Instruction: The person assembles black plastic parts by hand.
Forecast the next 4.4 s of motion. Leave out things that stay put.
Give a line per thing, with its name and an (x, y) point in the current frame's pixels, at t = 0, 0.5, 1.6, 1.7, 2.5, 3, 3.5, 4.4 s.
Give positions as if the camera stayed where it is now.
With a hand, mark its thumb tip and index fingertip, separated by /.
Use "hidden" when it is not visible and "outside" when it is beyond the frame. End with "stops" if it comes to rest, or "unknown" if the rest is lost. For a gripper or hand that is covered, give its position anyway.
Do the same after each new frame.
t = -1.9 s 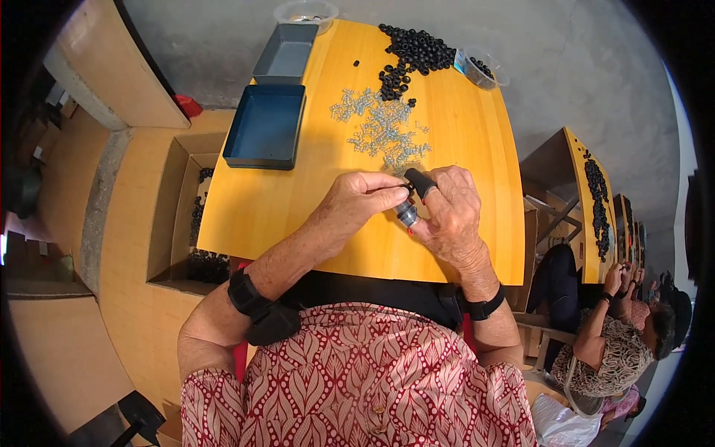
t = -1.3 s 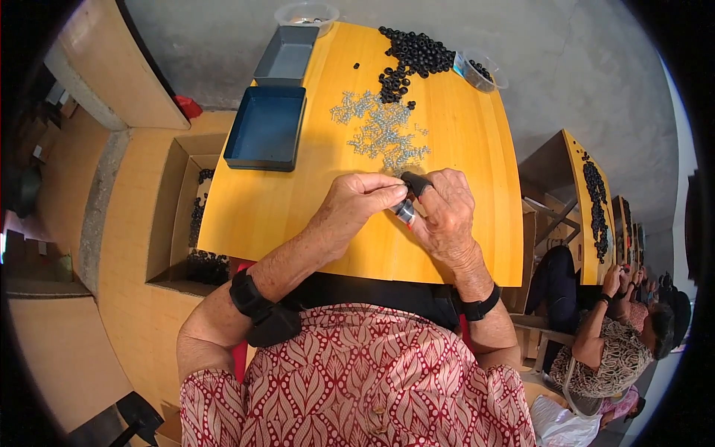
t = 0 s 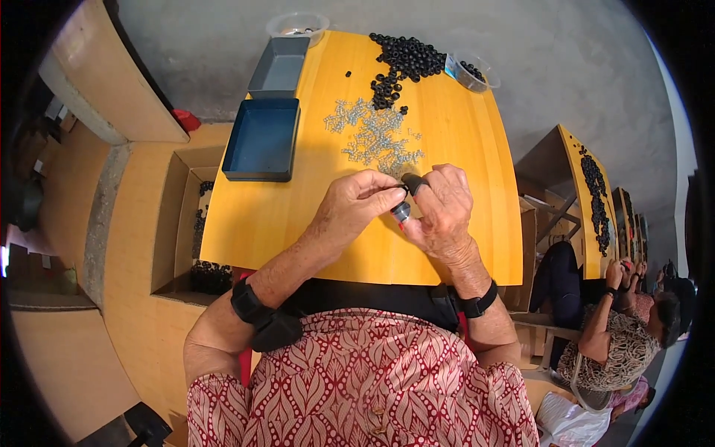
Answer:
round black plastic cap: (404, 190) (391, 201) (405, 190) (408, 189) (412, 182) (382, 187) (179, 145) hidden
left hand: (398, 192)/(399, 190) (382, 195)/(380, 199) (366, 157)/(384, 162) (370, 162)/(387, 165) (385, 174)/(393, 169) (374, 183)/(375, 164) (170, 138)/(162, 128) (463, 142)/(467, 146)
right hand: (399, 199)/(419, 197) (394, 210)/(409, 202) (396, 195)/(417, 192) (398, 193)/(419, 190) (405, 192)/(424, 182) (388, 206)/(398, 183) (422, 184)/(427, 171) (466, 178)/(470, 161)

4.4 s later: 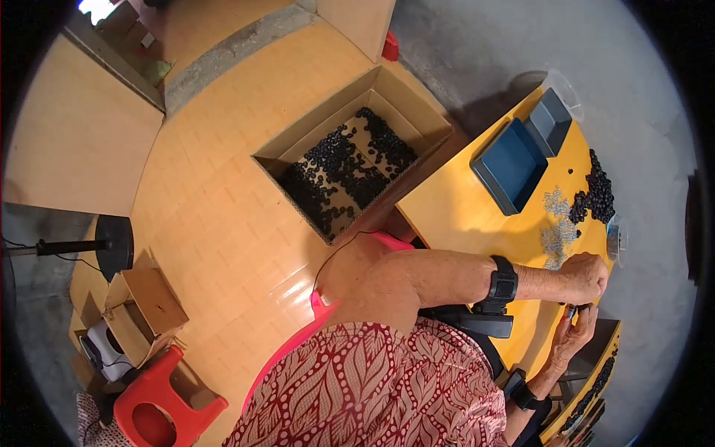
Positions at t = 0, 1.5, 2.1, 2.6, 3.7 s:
round black plastic cap: hidden (559, 296) (555, 296) (556, 299) (560, 270)
left hand: (594, 291)/(593, 294) (561, 287)/(558, 290) (556, 286)/(554, 288) (556, 292)/(558, 292) (560, 266)/(560, 268)
right hand: (572, 310)/(581, 301) (551, 306)/(569, 295) (546, 304)/(565, 298) (547, 308)/(566, 304) (588, 318)/(594, 311)

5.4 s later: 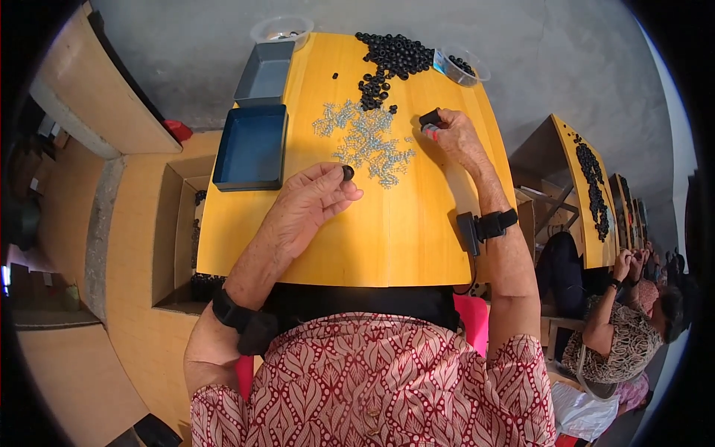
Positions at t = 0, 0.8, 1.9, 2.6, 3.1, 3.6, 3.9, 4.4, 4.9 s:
round black plastic cap: (347, 173) (349, 174) (353, 170) (377, 188) (382, 191) (380, 187) (374, 191) (372, 193) (368, 188)
left hand: (335, 169)/(345, 171) (335, 171)/(344, 175) (341, 167)/(351, 166) (366, 187)/(377, 183) (369, 190)/(381, 183) (365, 186)/(379, 183) (362, 189)/(377, 185) (364, 193)/(375, 186) (360, 188)/(367, 182)
right hand: (428, 129)/(429, 122) (432, 135)/(437, 128) (415, 95)/(420, 87) (402, 201)/(400, 179) (391, 206)/(391, 183) (391, 201)/(393, 178) (390, 214)/(385, 192) (391, 215)/(386, 195) (409, 95)/(414, 94)

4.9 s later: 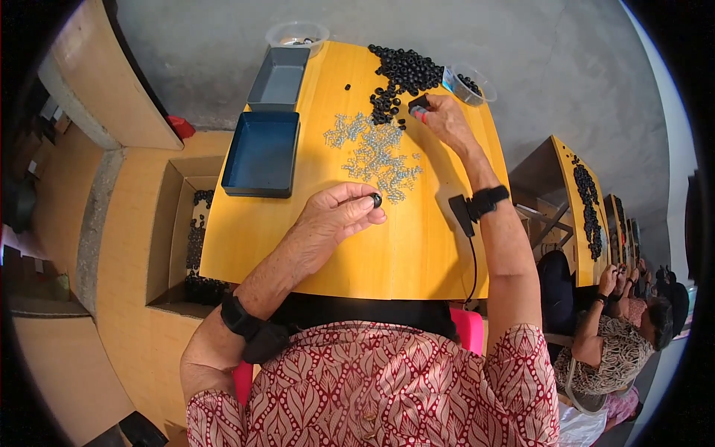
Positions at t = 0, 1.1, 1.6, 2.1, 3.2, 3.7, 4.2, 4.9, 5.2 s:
round black plastic cap: (375, 200) (373, 194) (365, 181) (367, 186) (373, 188) (389, 205) (394, 211) stops
small black plastic insert: (401, 121) (402, 119) (368, 193) (373, 199) (376, 205) (404, 209) (401, 212) (392, 217) (389, 216)
left hand: (368, 200)/(374, 194) (364, 194)/(371, 188) (358, 184)/(363, 176) (366, 192)/(366, 181) (370, 194)/(372, 182) (382, 206)/(390, 198) (388, 215)/(395, 204) (388, 218)/(393, 208) (385, 218)/(390, 207)
right hand: (416, 110)/(421, 110) (406, 118)/(410, 111) (382, 203)/(385, 186) (382, 211)/(387, 195) (384, 216)/(390, 196) (409, 217)/(417, 198) (412, 222)/(416, 202) (410, 225)/(410, 208) (408, 224)/(404, 209)

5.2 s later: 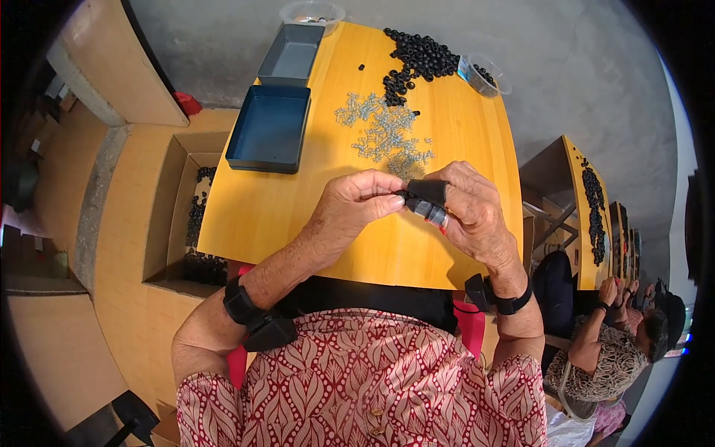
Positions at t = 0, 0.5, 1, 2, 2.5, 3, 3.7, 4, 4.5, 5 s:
right hand: (421, 210)/(418, 193) (416, 217)/(418, 200) (406, 221)/(417, 196) (401, 208)/(412, 184) (394, 211)/(405, 179) (396, 214)/(409, 195) (395, 214)/(406, 194) (394, 217)/(404, 191) stops

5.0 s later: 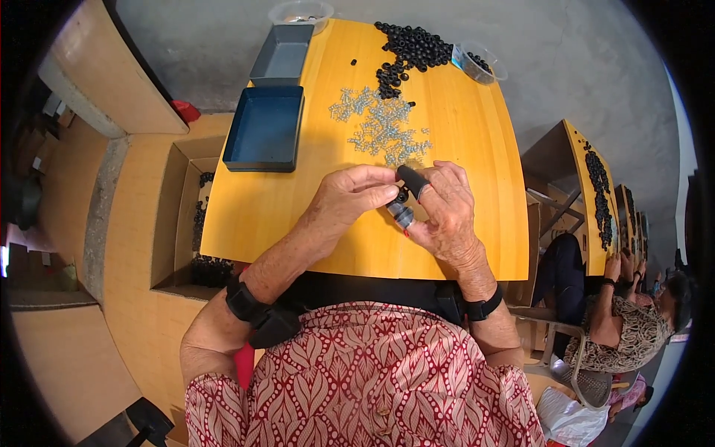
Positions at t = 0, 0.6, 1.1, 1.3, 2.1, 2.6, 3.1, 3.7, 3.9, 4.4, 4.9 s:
round black plastic cap: (402, 194) (403, 197) (401, 200) (398, 192) (400, 197) (398, 201) (399, 205) (393, 207) (397, 204) stops
left hand: (392, 188)/(395, 180) (395, 204)/(397, 196) (396, 200)/(396, 198) (391, 199)/(395, 195) (393, 191)/(395, 190) (391, 197)/(394, 192) (394, 195)/(396, 196) (389, 173)/(396, 172) (403, 173)/(413, 172) (400, 166)/(419, 179) (380, 163)/(397, 167)
right hand: (400, 205)/(409, 177) (408, 210)/(413, 185) (402, 215)/(405, 185) (398, 213)/(403, 179) (401, 207)/(412, 189) (397, 211)/(410, 192) (401, 211)/(420, 203) (395, 210)/(415, 206) (389, 212)/(407, 206) (373, 220)/(385, 210) (394, 205)/(418, 202)

